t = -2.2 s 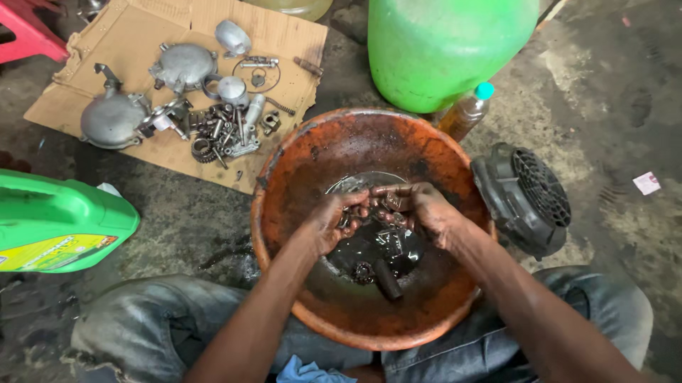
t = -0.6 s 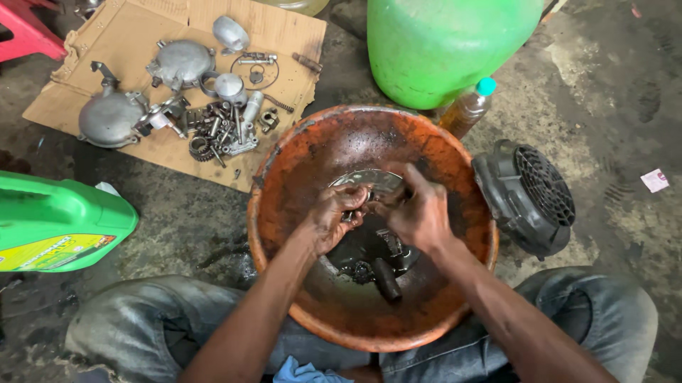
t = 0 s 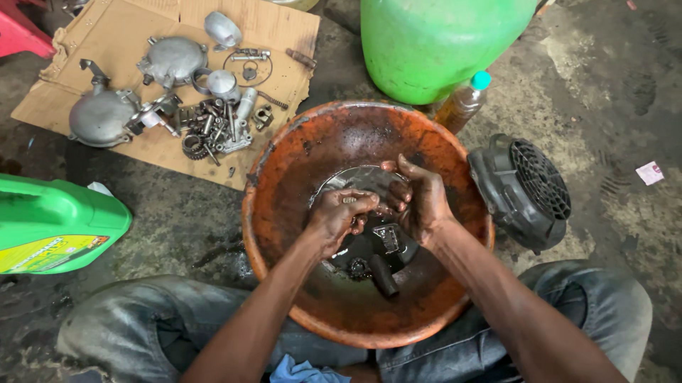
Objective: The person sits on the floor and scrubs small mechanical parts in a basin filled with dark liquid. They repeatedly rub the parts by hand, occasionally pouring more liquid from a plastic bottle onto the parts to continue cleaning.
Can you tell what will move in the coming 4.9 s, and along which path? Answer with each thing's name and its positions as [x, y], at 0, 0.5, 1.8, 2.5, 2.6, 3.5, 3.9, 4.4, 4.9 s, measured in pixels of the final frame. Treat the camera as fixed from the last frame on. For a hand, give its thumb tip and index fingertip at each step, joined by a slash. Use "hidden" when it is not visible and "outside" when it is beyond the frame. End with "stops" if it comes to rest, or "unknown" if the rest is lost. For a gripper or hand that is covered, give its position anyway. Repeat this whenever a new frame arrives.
handful of small metal parts: [353, 207] [358, 211] [346, 207] [345, 211] [333, 204] [315, 198] [313, 198] [315, 199] [326, 204]
left hand: [374, 203]/[374, 203] [361, 186]/[373, 205] [352, 187]/[355, 192] [345, 189]/[354, 193] [338, 176]/[340, 187] [318, 172]/[319, 184] [320, 178]/[323, 175] [320, 178]/[323, 177] [339, 180]/[343, 188]
right hand: [404, 159]/[390, 169] [395, 179]/[392, 169] [399, 202]/[388, 155] [379, 199]/[362, 183] [384, 206]/[374, 193] [377, 264]/[380, 249] [345, 222]/[353, 180] [397, 260]/[393, 244] [398, 217]/[390, 205]

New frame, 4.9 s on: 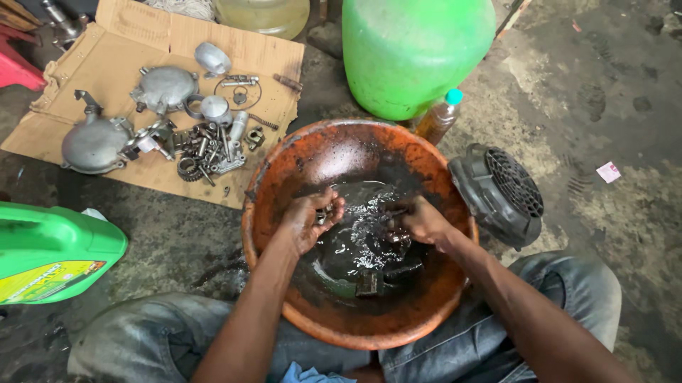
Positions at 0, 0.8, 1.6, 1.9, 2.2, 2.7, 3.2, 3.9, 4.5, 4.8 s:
plastic bottle of amber liquid with teal cap: [438, 119] [438, 119] [451, 136] [460, 129] [423, 156] [436, 156] [436, 157] [442, 155] stops
handful of small metal parts: [322, 215] [329, 206] [335, 214] [337, 217] [344, 218] [343, 214] stops
left hand: [332, 191]/[337, 199] [321, 186]/[341, 188] [328, 187]/[349, 193] [331, 197]/[347, 199] [332, 199]/[354, 199] [335, 197]/[352, 196] [341, 201]/[346, 199] [334, 200]/[354, 197] [329, 197]/[346, 197] [332, 199]/[348, 194]
right hand: [391, 223]/[382, 212] [397, 222]/[384, 213] [468, 109]/[452, 115] [450, 153]/[440, 135] [424, 164]/[422, 152] [441, 168]/[444, 158] [446, 166]/[451, 152] [447, 166]/[453, 148] [442, 164]/[450, 153] [441, 169]/[446, 149]

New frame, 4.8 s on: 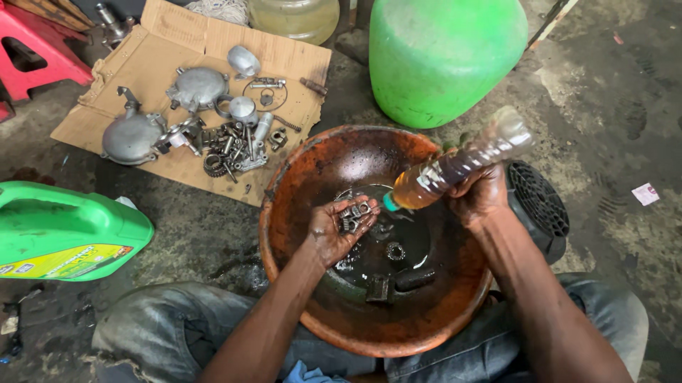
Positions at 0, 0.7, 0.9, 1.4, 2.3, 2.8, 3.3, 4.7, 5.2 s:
plastic bottle of amber liquid with teal cap: [458, 163] [451, 166] [446, 170] [452, 170] [481, 149] [482, 138] stops
handful of small metal parts: [353, 216] [356, 213] [354, 217] [376, 222] [374, 209] [368, 215] [362, 244] [276, 154] hidden
small steel pinion gear: [395, 251] [395, 251] [395, 251] [395, 251] [395, 251] [395, 251] [395, 251] [395, 251] [384, 235]
left hand: [345, 203]/[362, 199] [345, 199]/[370, 193] [351, 199]/[365, 200] [386, 196]/[391, 204] [388, 199]/[381, 208] [378, 209]/[379, 209] [365, 244]/[376, 225] [283, 136]/[291, 137] [382, 232]/[386, 232]
right hand: [455, 179]/[462, 160] [454, 177]/[462, 158] [453, 180]/[458, 160] [464, 172]/[447, 150] [514, 129]/[490, 132] [431, 200]/[414, 196] [407, 248]/[402, 240] [419, 245]/[413, 236] [393, 249]/[384, 223]

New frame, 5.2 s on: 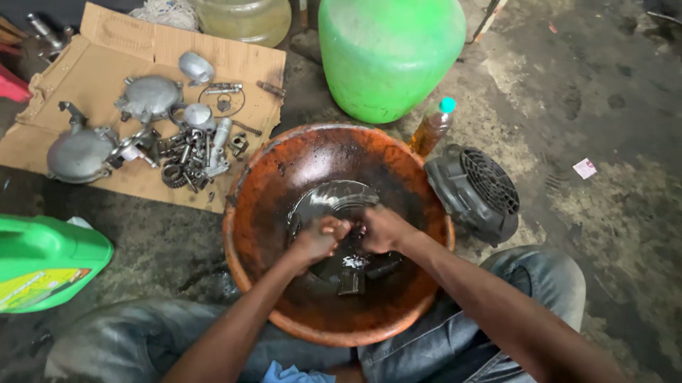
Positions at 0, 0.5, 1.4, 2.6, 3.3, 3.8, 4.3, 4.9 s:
small steel pinion gear: [354, 231] [313, 225] [323, 221] [325, 229] [328, 222] [323, 220] [311, 219] [323, 222]
short dark brush head with metal band: [351, 281] [343, 291] [350, 217] [352, 215] [343, 211] [371, 204] [356, 214] [335, 223]
left hand: [345, 228]/[350, 228] [309, 201]/[322, 207] [296, 188]/[333, 200] [322, 206]/[334, 208] [320, 207]/[334, 200] [315, 208]/[327, 196] [306, 203]/[317, 190] [322, 204]/[330, 198]
right hand: [356, 243]/[345, 220] [353, 306]/[330, 281] [349, 231]/[332, 210] [354, 224]/[340, 201] [335, 220]/[326, 206] [363, 202]/[357, 192] [347, 223]/[347, 213] [324, 218]/[330, 197]

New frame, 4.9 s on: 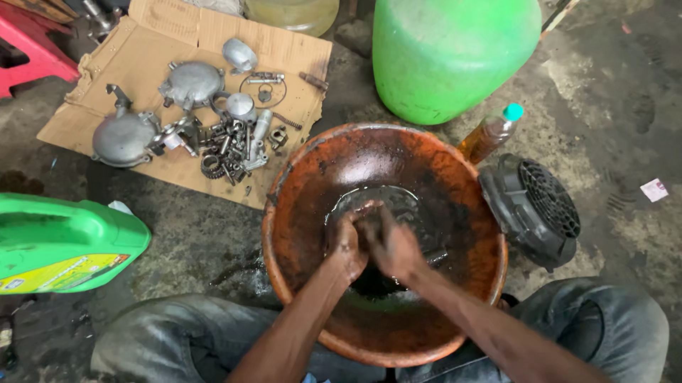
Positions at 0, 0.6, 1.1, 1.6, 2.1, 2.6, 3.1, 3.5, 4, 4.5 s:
short dark brush head with metal band: [373, 229] [419, 210] [377, 232] [389, 223] [387, 224] [377, 236] [379, 239] [409, 242] [372, 239] [421, 238]
left hand: [364, 209]/[372, 204] [352, 217]/[367, 203] [353, 213]/[357, 210] [355, 219]/[358, 212] [350, 217]/[355, 212] [345, 214]/[369, 214] [345, 217]/[367, 217] [348, 216]/[352, 217] [351, 217]/[361, 200] [354, 206]/[359, 208]
right hand: [367, 227]/[374, 204] [409, 207]/[423, 189] [386, 242]/[369, 208] [396, 237]/[382, 200] [399, 239]/[377, 208] [387, 249]/[367, 222] [386, 258]/[368, 231] [417, 251]/[414, 230] [377, 254]/[360, 224] [422, 256]/[427, 230]

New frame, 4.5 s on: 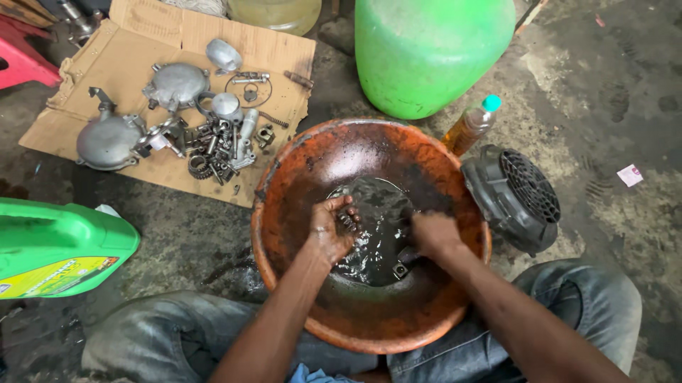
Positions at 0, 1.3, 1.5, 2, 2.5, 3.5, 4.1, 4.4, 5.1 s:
small steel pinion gear: [347, 220] [359, 220] [355, 219] [352, 211] [352, 214] [368, 209] [369, 214] [365, 208] [359, 212]
short dark brush head with metal band: [408, 228] [375, 220] [387, 207] [409, 217] [384, 208] [390, 210] [390, 211] [381, 219] [416, 201]
left hand: [342, 198]/[347, 200] [342, 190]/[358, 197] [343, 193]/[347, 192] [368, 220]/[345, 194] [344, 195]/[354, 191] [361, 210]/[362, 199] [360, 213]/[369, 200] [357, 213]/[369, 203] [344, 210]/[359, 200]
right hand: [410, 245]/[414, 219] [385, 233]/[370, 197] [395, 222]/[376, 193] [415, 229]/[418, 213] [399, 216]/[377, 196] [403, 215]/[386, 190] [398, 215]/[380, 197] [397, 229]/[371, 206] [422, 210]/[407, 194]

